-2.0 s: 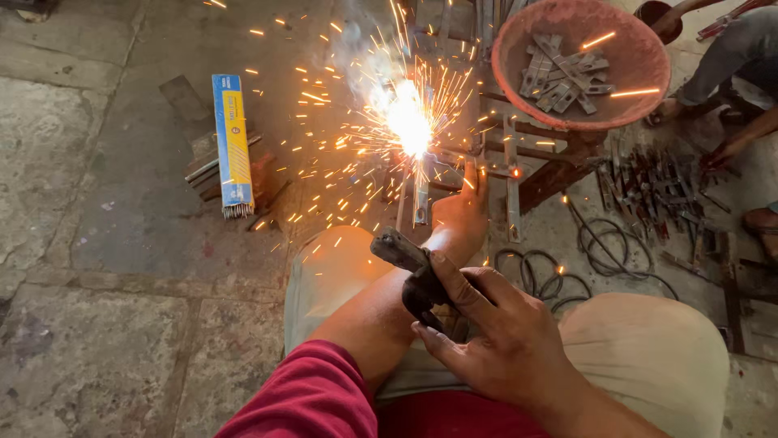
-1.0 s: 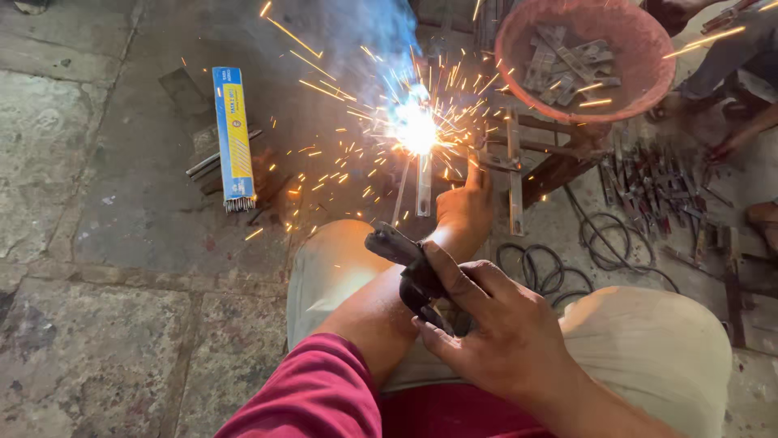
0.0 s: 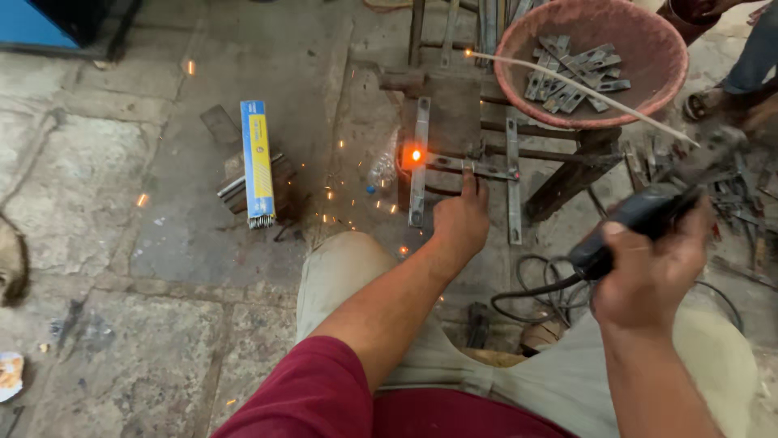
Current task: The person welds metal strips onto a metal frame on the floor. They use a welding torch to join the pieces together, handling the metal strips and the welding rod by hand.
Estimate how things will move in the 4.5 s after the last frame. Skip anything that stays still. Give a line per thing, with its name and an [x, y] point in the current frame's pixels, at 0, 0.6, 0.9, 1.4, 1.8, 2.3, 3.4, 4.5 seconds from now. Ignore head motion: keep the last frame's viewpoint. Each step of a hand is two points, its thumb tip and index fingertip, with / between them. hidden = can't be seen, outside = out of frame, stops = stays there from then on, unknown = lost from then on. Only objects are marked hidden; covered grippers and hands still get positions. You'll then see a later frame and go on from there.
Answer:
black electrode holder with welding rod: [644, 217] [665, 251] [691, 253] [633, 224] [577, 234] [588, 235] [586, 235] [624, 253]
H-shaped welded metal bracket: [462, 165] [446, 171] [452, 164] [434, 124] [439, 125] [439, 117] [448, 122] [451, 129]
left hand: [477, 214]/[478, 179] [503, 229]/[495, 217] [511, 218]/[484, 204] [403, 132]/[411, 137] [413, 131]/[419, 134] [427, 131]/[430, 130] [436, 128]/[443, 132] [457, 138]/[456, 142]
right hand: [610, 227]/[651, 193] [681, 223]/[676, 224] [701, 227]/[705, 226] [589, 236]/[647, 206] [541, 250]/[576, 212] [548, 252]/[593, 210] [547, 251]/[590, 211] [670, 226]/[642, 233]

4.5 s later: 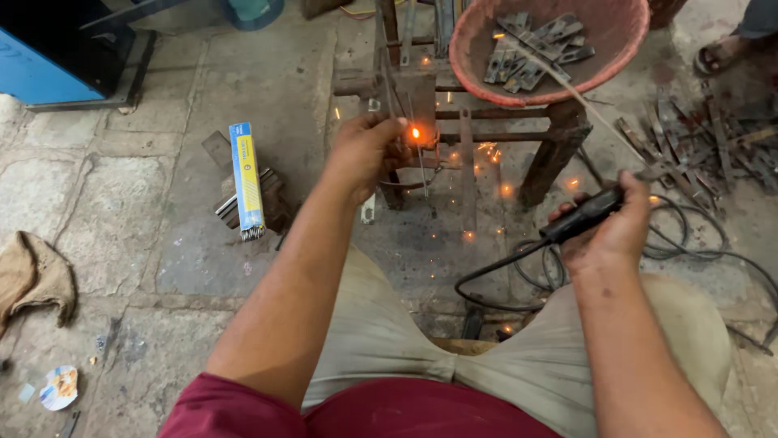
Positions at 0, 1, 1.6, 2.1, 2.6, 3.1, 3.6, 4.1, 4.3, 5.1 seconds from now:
black electrode holder with welding rod: [593, 211] [433, 197] [410, 194] [402, 195] [402, 198] [398, 198] [399, 200] [524, 203] [631, 242] [757, 434]
H-shaped welded metal bracket: [399, 112] [366, 134] [365, 130] [367, 133] [368, 135] [369, 134] [371, 133] [374, 136] [375, 139] [548, 130]
left hand: [400, 120]/[403, 124] [333, 190]/[338, 190] [335, 195]/[339, 190] [335, 193]/[334, 190] [336, 193]/[339, 195] [336, 194]/[339, 195] [337, 195]/[338, 191] [339, 192]/[343, 195] [340, 197]/[345, 202] [442, 176]/[446, 179]
right hand: [635, 176]/[611, 187] [414, 222]/[453, 168] [401, 217]/[432, 163] [395, 223]/[427, 162] [396, 228]/[425, 167] [392, 229]/[419, 167] [392, 231]/[418, 174] [545, 170]/[537, 173] [680, 222]/[641, 216] outside

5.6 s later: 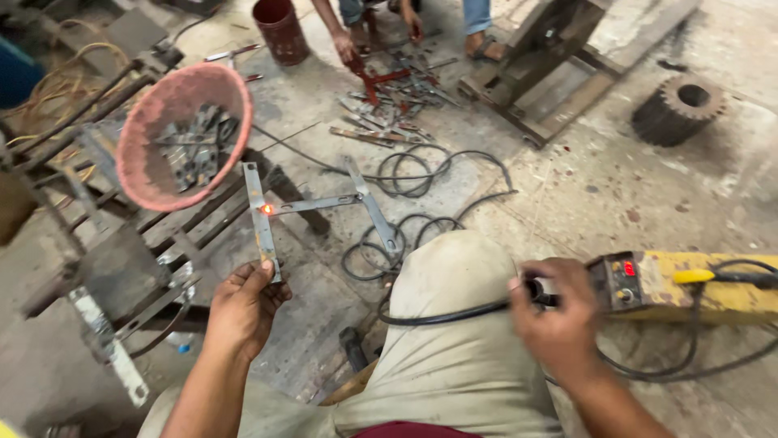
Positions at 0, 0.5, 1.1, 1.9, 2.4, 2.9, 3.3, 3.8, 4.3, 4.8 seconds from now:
black electrode holder with welding rod: [542, 296] [578, 316] [578, 316] hidden hidden hidden hidden hidden hidden hidden
H-shaped welded metal bracket: [316, 203] [377, 211] [402, 205] [366, 178] [304, 90] stops
left hand: [266, 264]/[272, 269] [345, 240]/[349, 245] [374, 219]/[379, 228] [363, 166]/[367, 171] [311, 93]/[320, 100] [384, 259]/[390, 261] [316, 307]/[323, 301] [221, 366]/[234, 350] [47, 248]/[66, 245] [128, 193]/[128, 199]
right hand: [515, 281]/[525, 267] [484, 311]/[490, 291] [497, 320]/[504, 304] unknown

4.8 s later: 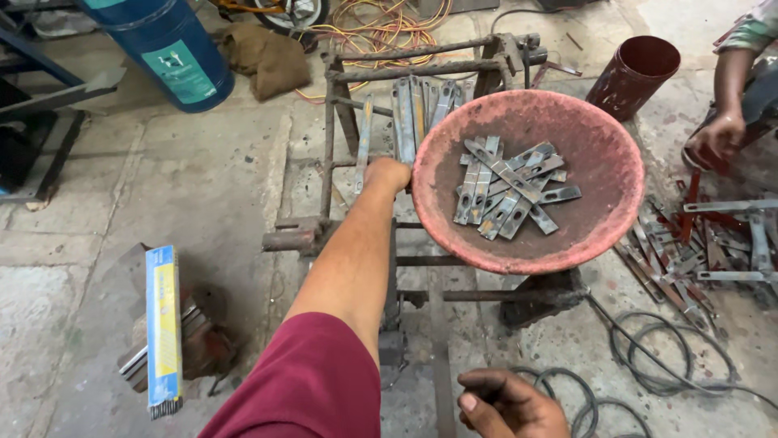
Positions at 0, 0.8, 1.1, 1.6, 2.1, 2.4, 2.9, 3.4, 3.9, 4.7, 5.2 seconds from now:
long silver slotted metal strip: hidden [390, 128] [374, 125] [376, 137] [378, 135] [369, 171] [384, 386] [372, 380] [300, 336] [309, 342] [311, 342]
long rusty slotted metal strip: hidden hidden hidden hidden hidden [374, 178] [405, 383] [398, 369] [436, 322] [422, 323] [422, 327]
left hand: [405, 175]/[398, 176] [386, 163]/[379, 169] [360, 153]/[352, 149] [373, 183]/[374, 179] [365, 156]/[375, 159] [356, 221]/[361, 227] outside [382, 437]/outside [311, 398]/[287, 362] [320, 393]/[298, 364] [321, 396]/[300, 366]
right hand: [466, 396]/[469, 383] [481, 396]/[480, 386] [475, 392]/[473, 383] [469, 398]/[466, 385] [465, 399]/[459, 382] [448, 400]/[441, 382] [394, 417]/[430, 363] [395, 435]/[423, 368] [434, 413]/[432, 385] [433, 401]/[431, 374] [432, 407]/[431, 377]

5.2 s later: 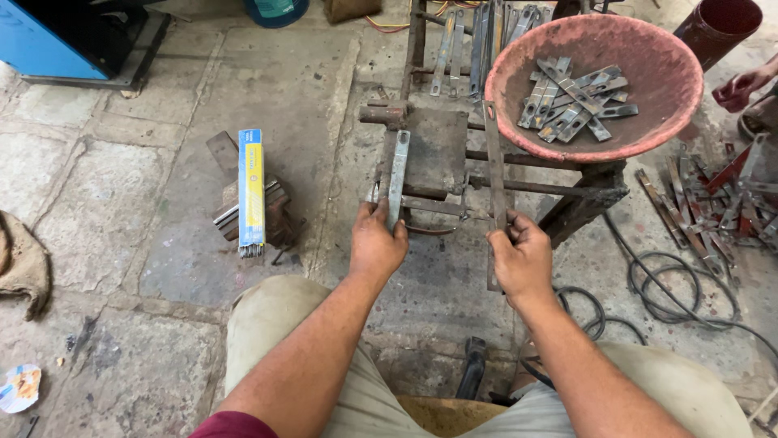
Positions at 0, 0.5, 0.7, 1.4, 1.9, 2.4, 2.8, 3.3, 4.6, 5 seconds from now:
long silver slotted metal strip: [397, 180] [398, 180] [398, 180] [396, 189] [396, 191] [397, 190] [396, 190] [395, 189] [395, 198] [395, 198]
long rusty slotted metal strip: [495, 170] [495, 170] [495, 169] [528, 162] [527, 162] [522, 163] [520, 165] [519, 166] [517, 210] [499, 207]
left hand: [400, 222]/[384, 199] [400, 222]/[385, 198] [403, 223]/[384, 196] [396, 267]/[374, 263] [393, 266]/[375, 266] [395, 265]/[377, 265] [395, 264]/[376, 266] [394, 265]/[378, 267] [354, 231]/[341, 220] [362, 228]/[353, 221]
right hand: [493, 231]/[493, 215] [492, 231]/[494, 214] [493, 230]/[493, 214] [511, 216]/[514, 196] [511, 215]/[515, 195] [509, 216]/[511, 198] [507, 217]/[509, 199] [505, 217]/[507, 199] [505, 234]/[522, 222] [487, 235]/[509, 220]

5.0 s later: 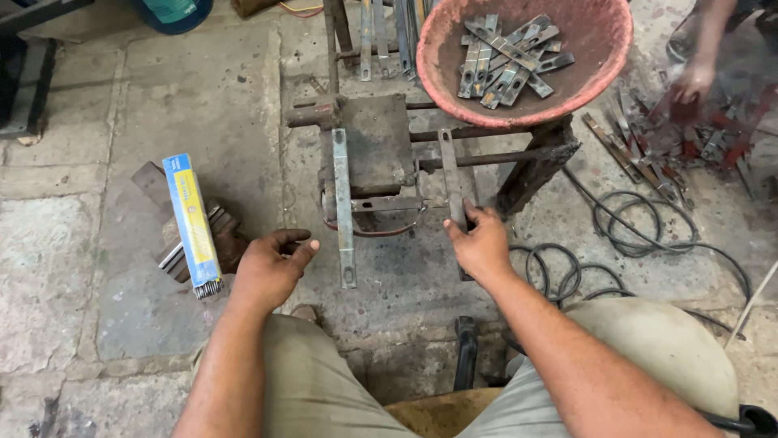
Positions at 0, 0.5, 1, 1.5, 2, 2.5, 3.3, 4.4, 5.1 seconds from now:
short dark slotted metal strip: [502, 46] [502, 46] [502, 46] [502, 46] [502, 46] [507, 36] [415, 185] [426, 199] [421, 200]
left hand: [316, 247]/[306, 240] [321, 245]/[310, 239] [320, 244]/[309, 237] [315, 236]/[304, 229] [324, 217]/[320, 211] [331, 216]/[330, 210] [413, 171]/[415, 157] [402, 206]/[409, 190] [389, 208]/[400, 180]
right hand: [447, 223]/[465, 203] [450, 221]/[463, 200] [453, 230]/[474, 191] [458, 212]/[491, 176] [524, 66]/[534, 47] [522, 51]/[524, 18] [446, 206]/[450, 171] [515, 146]/[518, 134] [484, 158]/[491, 138]

